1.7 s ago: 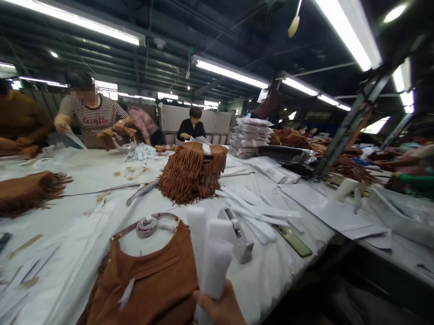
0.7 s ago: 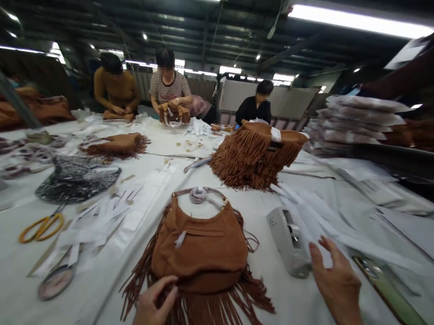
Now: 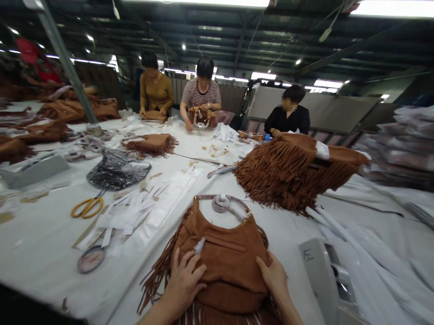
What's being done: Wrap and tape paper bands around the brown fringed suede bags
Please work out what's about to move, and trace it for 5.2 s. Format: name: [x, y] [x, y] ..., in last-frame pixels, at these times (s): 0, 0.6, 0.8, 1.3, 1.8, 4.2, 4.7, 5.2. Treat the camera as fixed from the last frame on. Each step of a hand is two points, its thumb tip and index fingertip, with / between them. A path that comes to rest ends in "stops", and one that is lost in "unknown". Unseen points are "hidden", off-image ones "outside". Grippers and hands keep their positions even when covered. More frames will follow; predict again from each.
brown fringed suede bag: [220, 262] [218, 251] [221, 258] [218, 259] [216, 255] [186, 208] [186, 208] [216, 251]
left hand: [201, 279]/[205, 266] [197, 266]/[201, 250] [181, 285]/[189, 272] [197, 306]/[203, 299] [202, 299]/[206, 291] unknown
right hand: [259, 255]/[262, 248] [264, 249]/[271, 242] [260, 302]/[257, 288] [227, 312]/[222, 308] [217, 303]/[222, 304] unknown

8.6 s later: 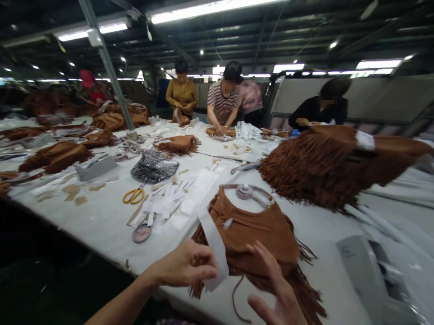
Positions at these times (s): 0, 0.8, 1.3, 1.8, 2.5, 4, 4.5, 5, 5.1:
translucent white paper band: [214, 246] [217, 269] [150, 240] [197, 187] [169, 232] hidden hidden outside outside
left hand: [213, 271]/[212, 274] [182, 214]/[180, 220] [57, 225]/[65, 224] [80, 209]/[91, 207] [166, 206]/[171, 217] unknown
right hand: [252, 296]/[255, 253] [239, 280]/[239, 292] unknown

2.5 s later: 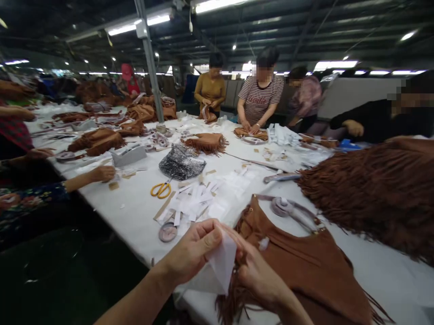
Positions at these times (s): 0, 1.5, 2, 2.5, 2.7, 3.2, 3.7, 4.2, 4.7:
brown fringed suede bag: [302, 271] [302, 271] [302, 271] [302, 271] [302, 271] [296, 284] [293, 278] [296, 277] [304, 283]
translucent white paper band: [220, 262] hidden hidden outside outside outside hidden outside outside

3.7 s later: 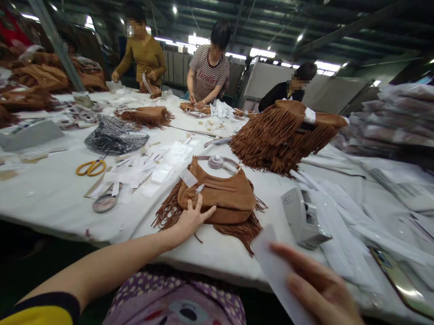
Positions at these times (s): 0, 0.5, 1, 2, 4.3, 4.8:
translucent white paper band: [281, 280] [221, 255] [215, 244] [217, 244] hidden hidden
left hand: [197, 214]/[215, 205] [201, 209]/[214, 206] [197, 207]/[215, 196] [197, 206]/[215, 195] unknown
right hand: [271, 270]/[260, 245] [216, 235]/[212, 229] [216, 236]/[218, 230] [222, 236]/[221, 242] unknown

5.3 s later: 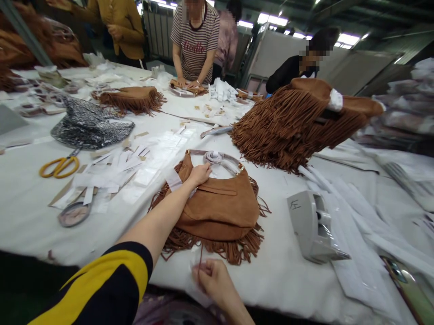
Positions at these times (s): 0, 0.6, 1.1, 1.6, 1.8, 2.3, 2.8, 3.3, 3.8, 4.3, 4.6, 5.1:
brown fringed suede bag: [217, 208] [215, 206] [216, 205] [215, 207] [215, 206] [211, 205] [209, 205] [211, 205] [204, 207] [210, 205] [212, 204] [215, 207]
translucent white paper band: [199, 275] [190, 294] [189, 289] [188, 283] [187, 280] [188, 272] [188, 272] [188, 272] [188, 272] [188, 272] [188, 272] hidden
left hand: [211, 169]/[210, 168] [209, 169]/[209, 169] [209, 168]/[209, 169] [215, 160]/[212, 163] [209, 162]/[208, 162] [193, 246]/[196, 242] [185, 239]/[186, 240] [215, 239]/[214, 236] [248, 217]/[240, 220] [251, 211]/[244, 217] [234, 205]/[237, 211] [212, 213]/[231, 211]
right hand: [194, 269]/[196, 279] [186, 300]/[187, 315] unknown

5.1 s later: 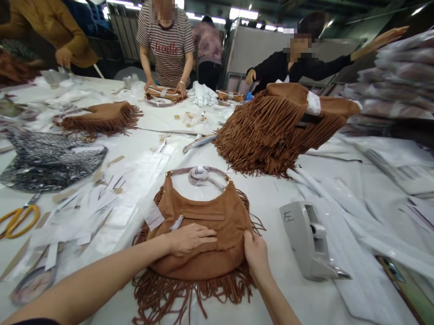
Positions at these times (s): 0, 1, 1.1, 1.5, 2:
left hand: [198, 248]/[219, 241] [151, 232]/[151, 237] [149, 230]/[151, 235] [148, 227]/[150, 232] [143, 232]/[148, 232]
right hand: [244, 230]/[239, 239] [245, 228]/[244, 232] [246, 230]/[245, 233] [176, 226]/[183, 229] [165, 230]/[169, 237]

